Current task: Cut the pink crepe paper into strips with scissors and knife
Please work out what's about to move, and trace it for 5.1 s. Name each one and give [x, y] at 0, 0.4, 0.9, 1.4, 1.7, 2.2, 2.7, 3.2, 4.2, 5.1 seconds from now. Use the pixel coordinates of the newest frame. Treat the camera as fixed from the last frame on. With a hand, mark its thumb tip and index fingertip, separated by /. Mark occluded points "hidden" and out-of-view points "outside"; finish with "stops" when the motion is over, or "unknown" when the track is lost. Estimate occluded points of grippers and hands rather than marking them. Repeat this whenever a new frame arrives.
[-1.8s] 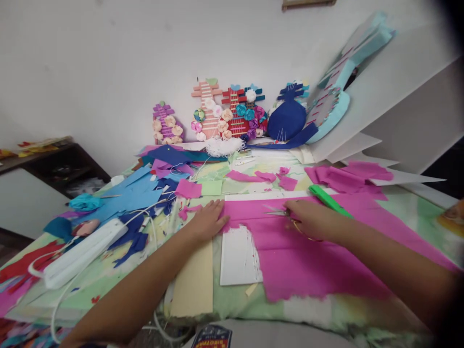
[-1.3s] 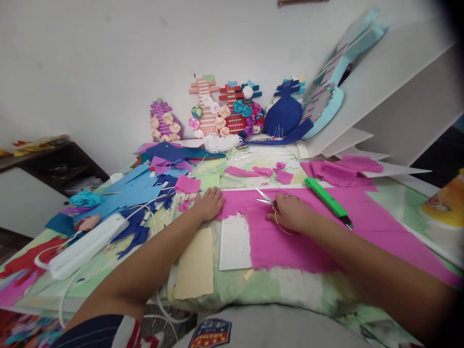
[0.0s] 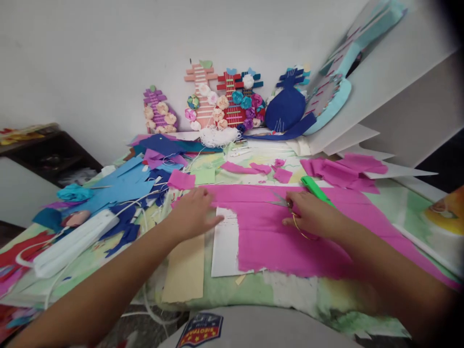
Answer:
beige rectangular card: [186, 268] [188, 261] [186, 261] [247, 221] [254, 218] [254, 243] [255, 246] [256, 245] [257, 242] [258, 247]
left hand: [221, 218]/[216, 196] [185, 305]/[195, 270] [169, 292]/[188, 280] [238, 266]/[252, 247] [244, 277]/[251, 263] [242, 281]/[239, 274] [243, 282]/[241, 275] [243, 280]/[239, 280] [240, 278]/[239, 275] [240, 277]/[239, 275]
right hand: [287, 219]/[290, 211] [283, 213]/[288, 209] [296, 222]/[300, 216] [267, 236]/[268, 234] [262, 229]/[259, 227] [266, 251]/[261, 241] [251, 254]/[247, 220] [255, 241]/[263, 218] [248, 236]/[243, 212] [248, 236]/[238, 224]

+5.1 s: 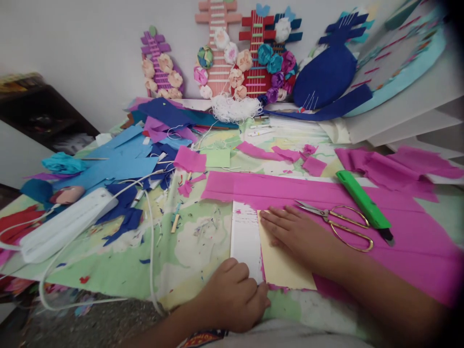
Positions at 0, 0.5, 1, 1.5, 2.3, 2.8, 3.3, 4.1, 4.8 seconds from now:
green utility knife: [363, 201] [363, 201] [363, 201] [363, 201] [320, 179] [305, 187] [304, 190] [308, 188] [310, 186]
left hand: [267, 294]/[265, 290] [262, 277]/[262, 263] [286, 256]/[274, 246] [298, 271]/[292, 238] [300, 273]/[293, 237] stops
right hand: [272, 239]/[259, 222] [273, 238]/[260, 223] [308, 216]/[297, 204] [370, 210]/[380, 216] [276, 196]/[274, 188] [267, 203]/[263, 197] [265, 206]/[261, 203] [268, 206]/[264, 203] [273, 206]/[268, 203]

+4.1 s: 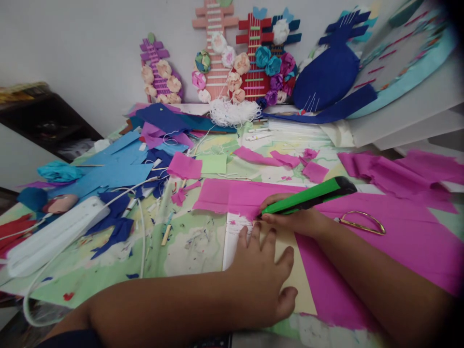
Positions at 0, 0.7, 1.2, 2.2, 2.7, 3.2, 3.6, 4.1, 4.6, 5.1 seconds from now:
gold-handled scissors: [349, 221] [349, 221] [349, 221] [349, 221] [349, 221] [349, 221] [350, 226] [358, 222] [408, 223] [407, 222]
green utility knife: [307, 197] [309, 196] [304, 199] [307, 200] [310, 195] [337, 220] [354, 236] [361, 237] [425, 199] [321, 187]
right hand: [263, 217]/[259, 213] [269, 218]/[263, 213] [266, 219]/[263, 213] [272, 223]/[268, 216] [272, 219]/[268, 211] unknown

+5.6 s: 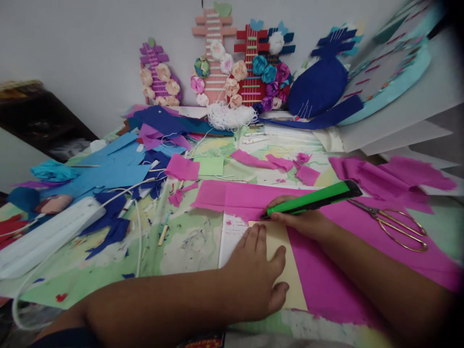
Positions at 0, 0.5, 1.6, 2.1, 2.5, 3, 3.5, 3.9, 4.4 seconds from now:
green utility knife: [312, 200] [310, 202] [311, 199] [312, 196] [314, 194] stops
right hand: [272, 215]/[268, 208] [270, 219]/[265, 215] [277, 217]/[272, 213] [279, 216]/[274, 214] [281, 213]/[276, 212] [280, 212]/[277, 213] [281, 212]/[279, 214] stops

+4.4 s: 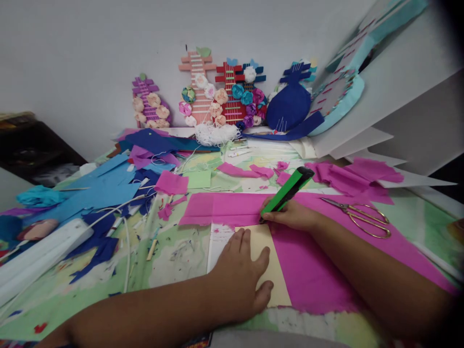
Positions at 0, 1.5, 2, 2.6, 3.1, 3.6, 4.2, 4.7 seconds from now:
green utility knife: [287, 192] [288, 189] [287, 185] [296, 188] [295, 189] stops
left hand: [272, 287]/[268, 249] [271, 286]/[268, 249] [273, 287]/[269, 249] [270, 278]/[267, 251] stops
right hand: [263, 216]/[262, 218] [267, 210]/[266, 214] [267, 208]/[268, 209] [267, 208]/[273, 212] [264, 210]/[272, 213] [263, 217]/[274, 215] stops

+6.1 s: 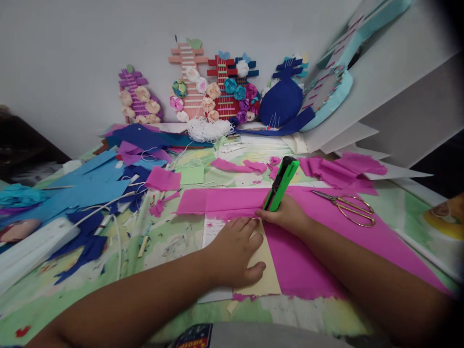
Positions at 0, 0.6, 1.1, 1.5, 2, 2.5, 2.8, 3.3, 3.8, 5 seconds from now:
green utility knife: [281, 186] [283, 186] [282, 186] [283, 191] [281, 196] [284, 189] [286, 190] [299, 188] [293, 189] [285, 192]
left hand: [262, 266]/[261, 238] [262, 267]/[260, 239] [265, 266]/[264, 228] [264, 266]/[265, 229] [263, 267]/[265, 232] [264, 266]/[265, 230] stops
right hand: [256, 212]/[268, 213] [256, 215]/[265, 210] [258, 216]/[267, 214] [258, 218]/[270, 217] [257, 222]/[269, 219] [256, 217]/[268, 214] [257, 219]/[269, 215] [261, 211]/[270, 214] [260, 214]/[267, 216] [259, 219]/[267, 218]

